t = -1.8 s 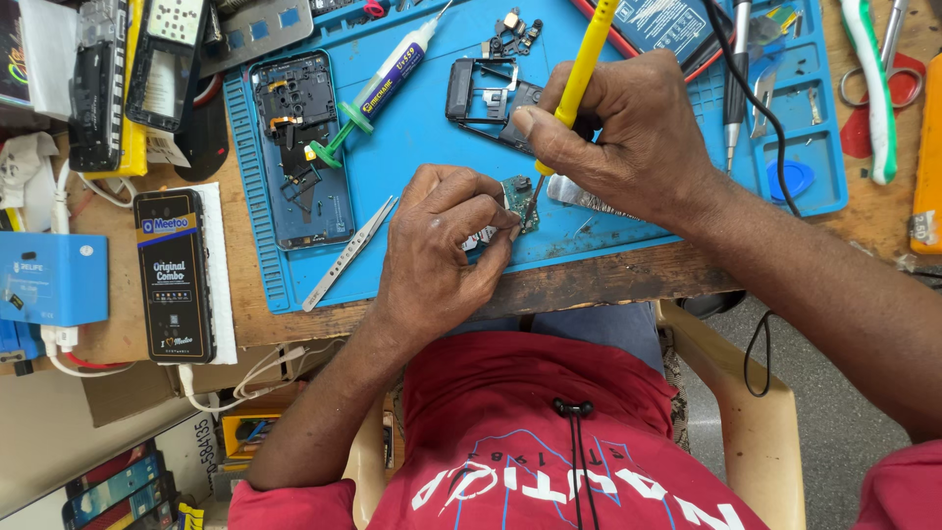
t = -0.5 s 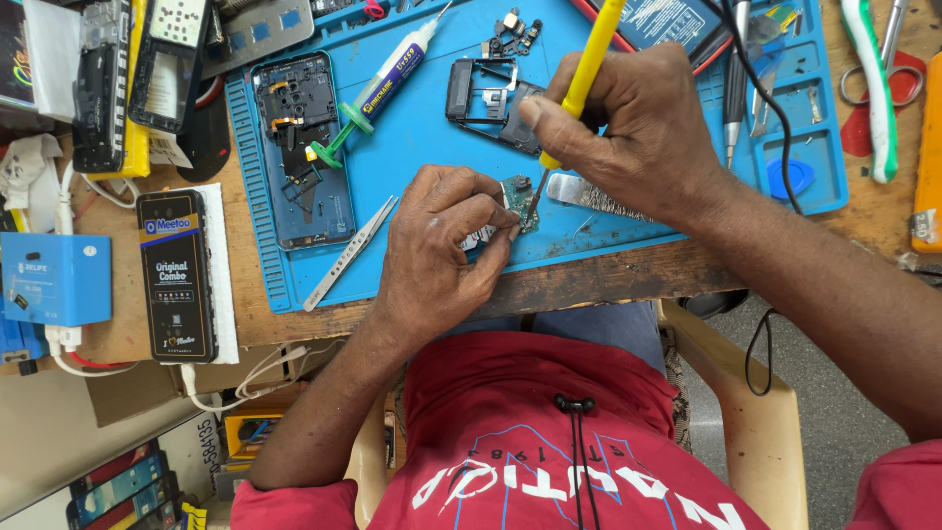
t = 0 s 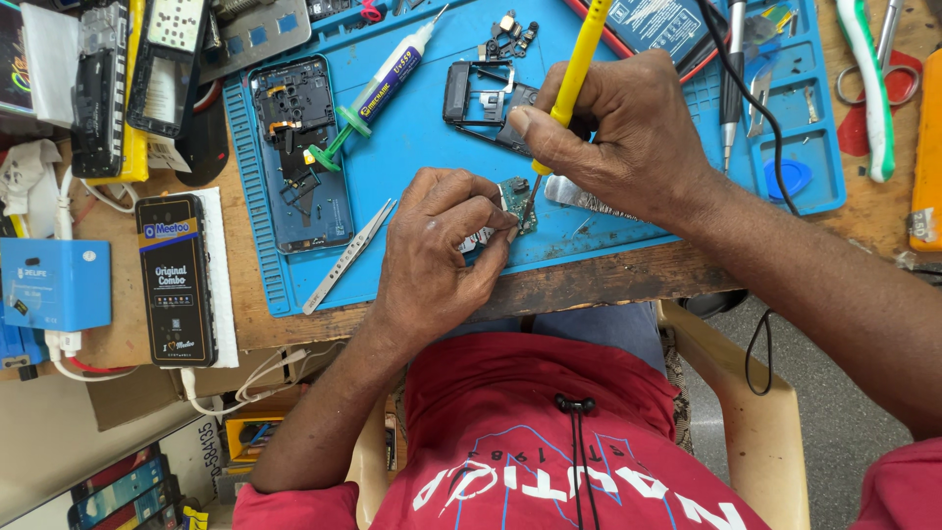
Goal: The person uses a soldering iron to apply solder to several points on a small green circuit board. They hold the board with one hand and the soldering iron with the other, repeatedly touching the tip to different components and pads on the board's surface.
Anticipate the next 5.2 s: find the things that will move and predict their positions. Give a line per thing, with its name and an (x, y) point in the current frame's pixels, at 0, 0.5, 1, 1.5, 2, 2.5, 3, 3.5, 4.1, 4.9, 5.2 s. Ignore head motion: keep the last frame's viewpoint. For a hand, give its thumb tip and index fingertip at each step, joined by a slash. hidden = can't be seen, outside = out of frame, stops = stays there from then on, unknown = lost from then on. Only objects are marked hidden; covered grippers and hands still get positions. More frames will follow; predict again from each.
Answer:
yellow soldering iron: (573, 85) (571, 95) (571, 95) (567, 134) (614, 100) (648, 84) (742, 211) (670, 245) (678, 244) (664, 251) (712, 229)
left hand: (507, 234)/(504, 226) (505, 238)/(503, 230) (508, 236)/(503, 232) (505, 239)/(503, 229) (509, 233)/(507, 222) (503, 253)/(493, 211) (502, 252)/(487, 200) (511, 255)/(492, 197) (517, 253)/(506, 212) (500, 227)/(513, 146) (495, 214)/(487, 161)
right hand: (516, 119)/(544, 142) (512, 127)/(539, 139) (514, 136)/(537, 141) (505, 175)/(537, 167) (544, 116)/(566, 125) (575, 91)/(593, 100) (669, 202)/(663, 175) (614, 238)/(618, 217) (618, 231)/(626, 211) (605, 237)/(616, 218) (622, 227)/(657, 195)

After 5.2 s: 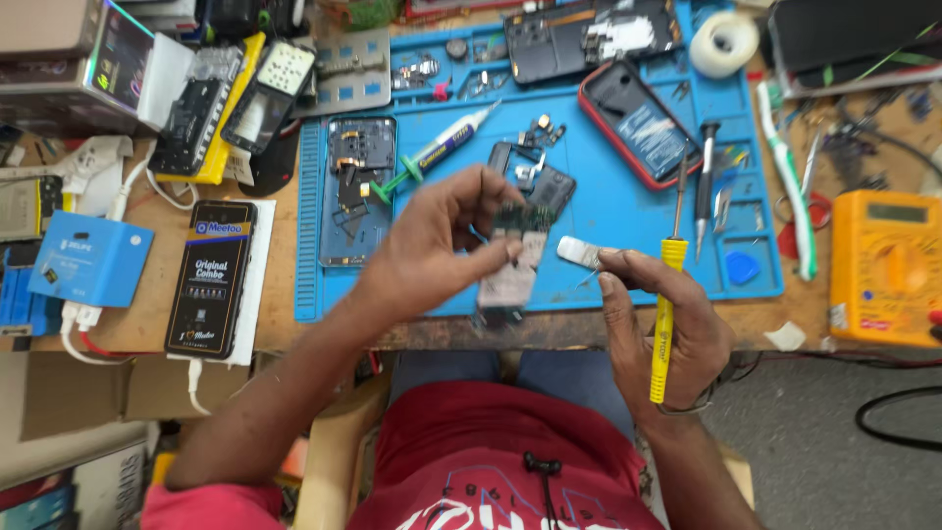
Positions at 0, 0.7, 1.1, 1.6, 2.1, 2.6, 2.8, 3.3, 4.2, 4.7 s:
yellow soldering iron: (670, 283) (630, 275) (631, 273) (633, 273) (679, 288) (660, 292) (638, 300) (549, 311) (610, 213) (646, 316)
small green circuit board: (511, 265) (545, 308) (545, 309) (545, 308) (520, 293) (513, 274) (511, 275) (506, 278) (531, 243) (537, 231)
left hand: (514, 253)/(515, 215) (548, 289)/(529, 265) (547, 292)/(527, 265) (545, 293)/(529, 266) (526, 270)/(534, 228) (526, 247)/(531, 196) (521, 246)/(517, 200) (507, 237)/(492, 212) (477, 282)/(478, 224) (484, 281)/(485, 232)
right hand: (607, 277)/(637, 253) (567, 274)/(599, 248) (567, 272)/(599, 248) (570, 273)/(601, 252) (614, 284)/(653, 265) (606, 291)/(627, 270) (583, 297)/(603, 273) (485, 333)/(518, 295) (587, 271)/(571, 214) (634, 302)/(629, 270)

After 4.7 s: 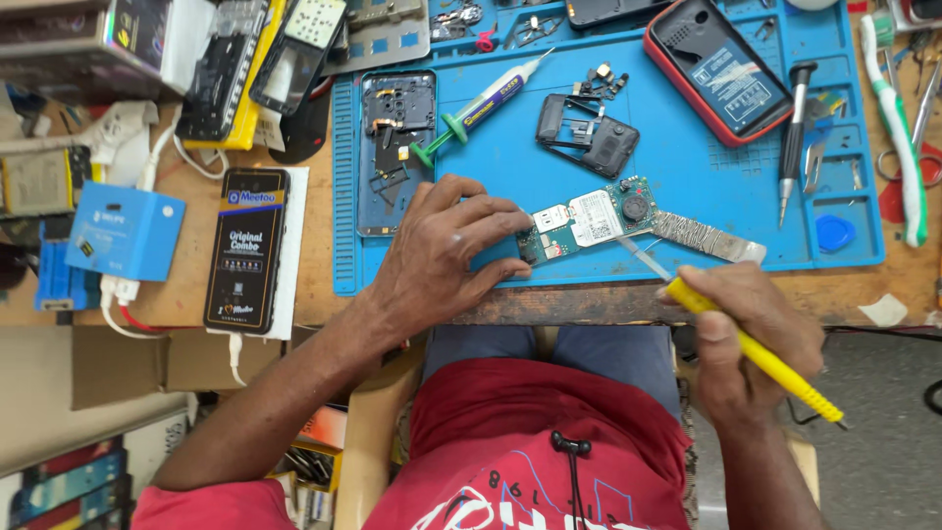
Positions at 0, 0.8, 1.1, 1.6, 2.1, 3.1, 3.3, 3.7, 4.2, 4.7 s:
yellow soldering iron: (718, 321) (650, 317) (619, 311) (846, 302) (763, 347) (741, 347) (760, 346) (623, 323) (593, 320) (587, 319)
small green circuit board: (587, 221) (580, 223) (582, 222) (573, 240) (587, 227) (588, 231) (588, 230) (574, 231) stops
left hand: (525, 275)/(529, 222) (517, 272)/(521, 227) (521, 271)/(526, 225) (514, 285)/(514, 235) (525, 276)/(524, 220) (527, 278)/(526, 222) (532, 279)/(529, 223) (516, 281)/(519, 231) stops
right hand: (705, 304)/(696, 266) (618, 300)/(641, 283) (593, 303)/(615, 279) (824, 284)/(838, 267) (735, 325)/(741, 313) (713, 326)/(720, 313) (734, 328)/(740, 316) (594, 308)/(608, 289) (568, 309)/(582, 290) (563, 310)/(574, 286)

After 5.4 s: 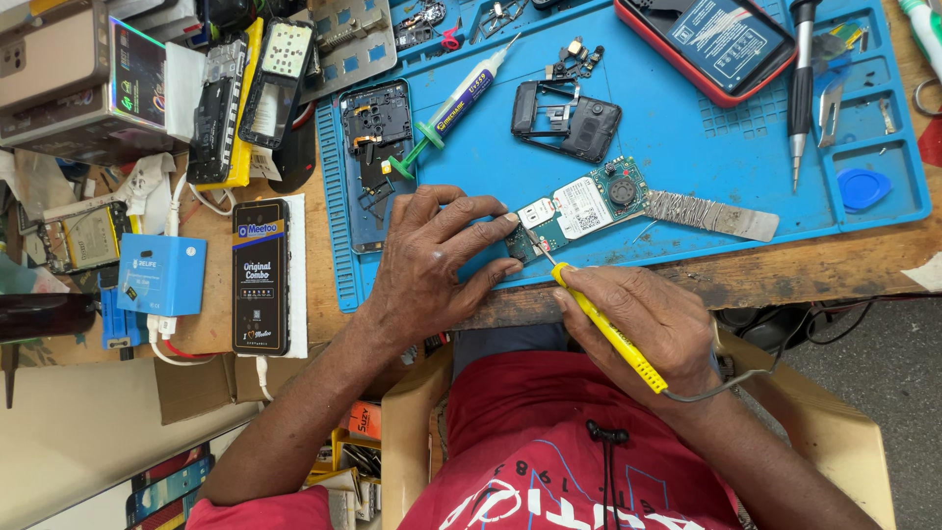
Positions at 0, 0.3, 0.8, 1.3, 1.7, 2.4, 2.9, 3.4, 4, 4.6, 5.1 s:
yellow soldering iron: (589, 306) (591, 308) (587, 308) (587, 308) (582, 310) (590, 309) (586, 311) (689, 301) (704, 297) (753, 287) (708, 210)
left hand: (516, 269)/(513, 223) (515, 270)/(514, 224) (515, 269)/(512, 223) (516, 269)/(512, 224) (517, 269)/(515, 224) (519, 269)/(516, 224) (524, 268)/(521, 223) (526, 265)/(516, 215) (522, 270)/(517, 220) (514, 265)/(498, 208) (506, 268)/(489, 219)
right hand: (564, 299)/(567, 270) (565, 299)/(568, 270) (560, 297)/(566, 272) (562, 299)/(568, 273) (560, 299)/(563, 273) (565, 295)/(568, 272) (561, 296)/(571, 276) (657, 272)/(666, 255) (674, 274)/(690, 258) (728, 265)/(740, 245) (645, 240)/(648, 194)

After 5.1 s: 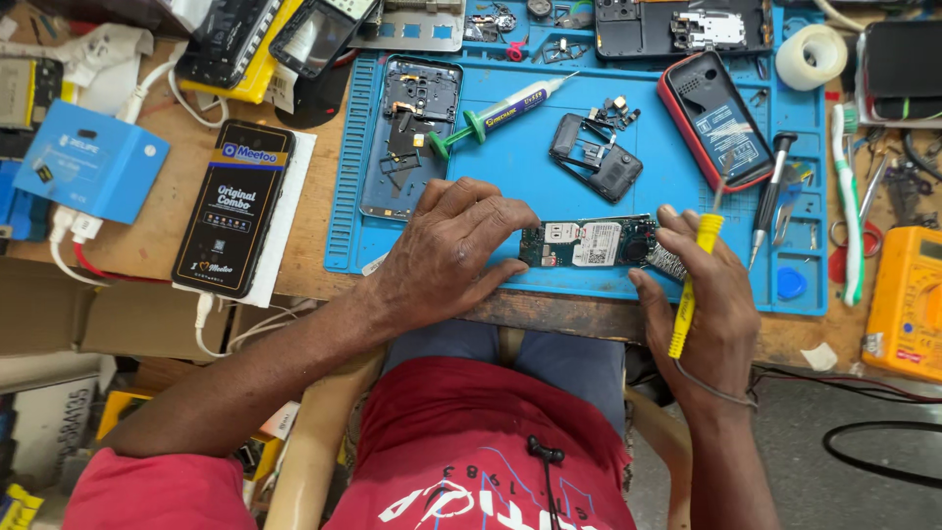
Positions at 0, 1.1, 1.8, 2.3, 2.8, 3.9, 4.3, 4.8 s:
yellow soldering iron: (699, 262) (733, 227) (676, 317) (637, 330) (767, 359) (725, 364) (726, 363) (678, 325)
small green circuit board: (589, 243) (588, 248) (559, 275) (551, 253) (541, 226) stops
left hand: (518, 272)/(532, 223) (514, 260)/(530, 210) (519, 277)/(520, 223) (510, 316)/(546, 282) (466, 274)/(516, 243) (545, 257)/(582, 219) stops
right hand: (636, 276)/(666, 238) (655, 245)/(694, 199) (597, 330)/(655, 290) (565, 341)/(613, 308) (744, 346)/(759, 321) (694, 339)/(709, 329) (697, 339)/(710, 328) (655, 310)/(672, 290)

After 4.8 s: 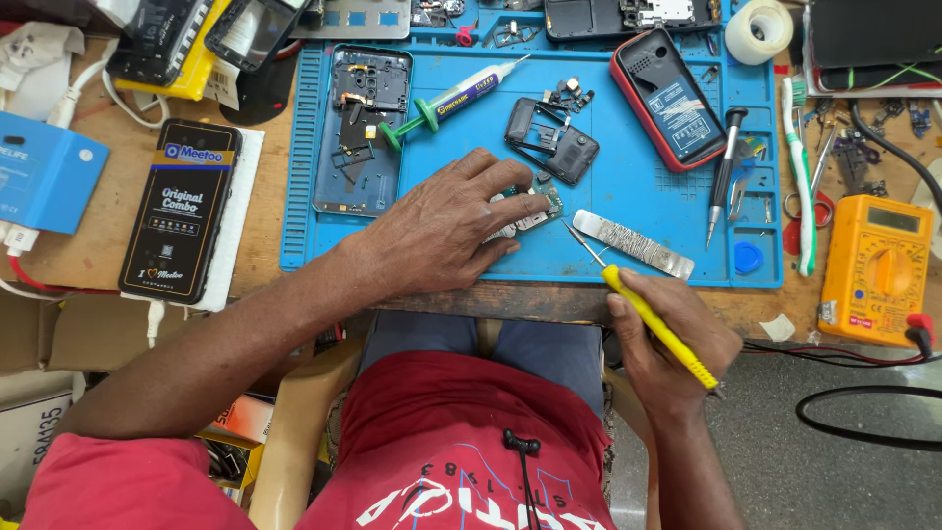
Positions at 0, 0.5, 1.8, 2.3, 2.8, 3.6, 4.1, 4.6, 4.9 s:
yellow soldering iron: (639, 306) (618, 299) stops
right hand: (617, 293)/(632, 273) (594, 290)/(606, 265) (591, 286)/(603, 263) (593, 286)/(605, 263) (592, 285)/(604, 262) (597, 286)/(607, 266) (594, 287)/(605, 264) (596, 285)/(608, 262) (600, 288)/(613, 267)

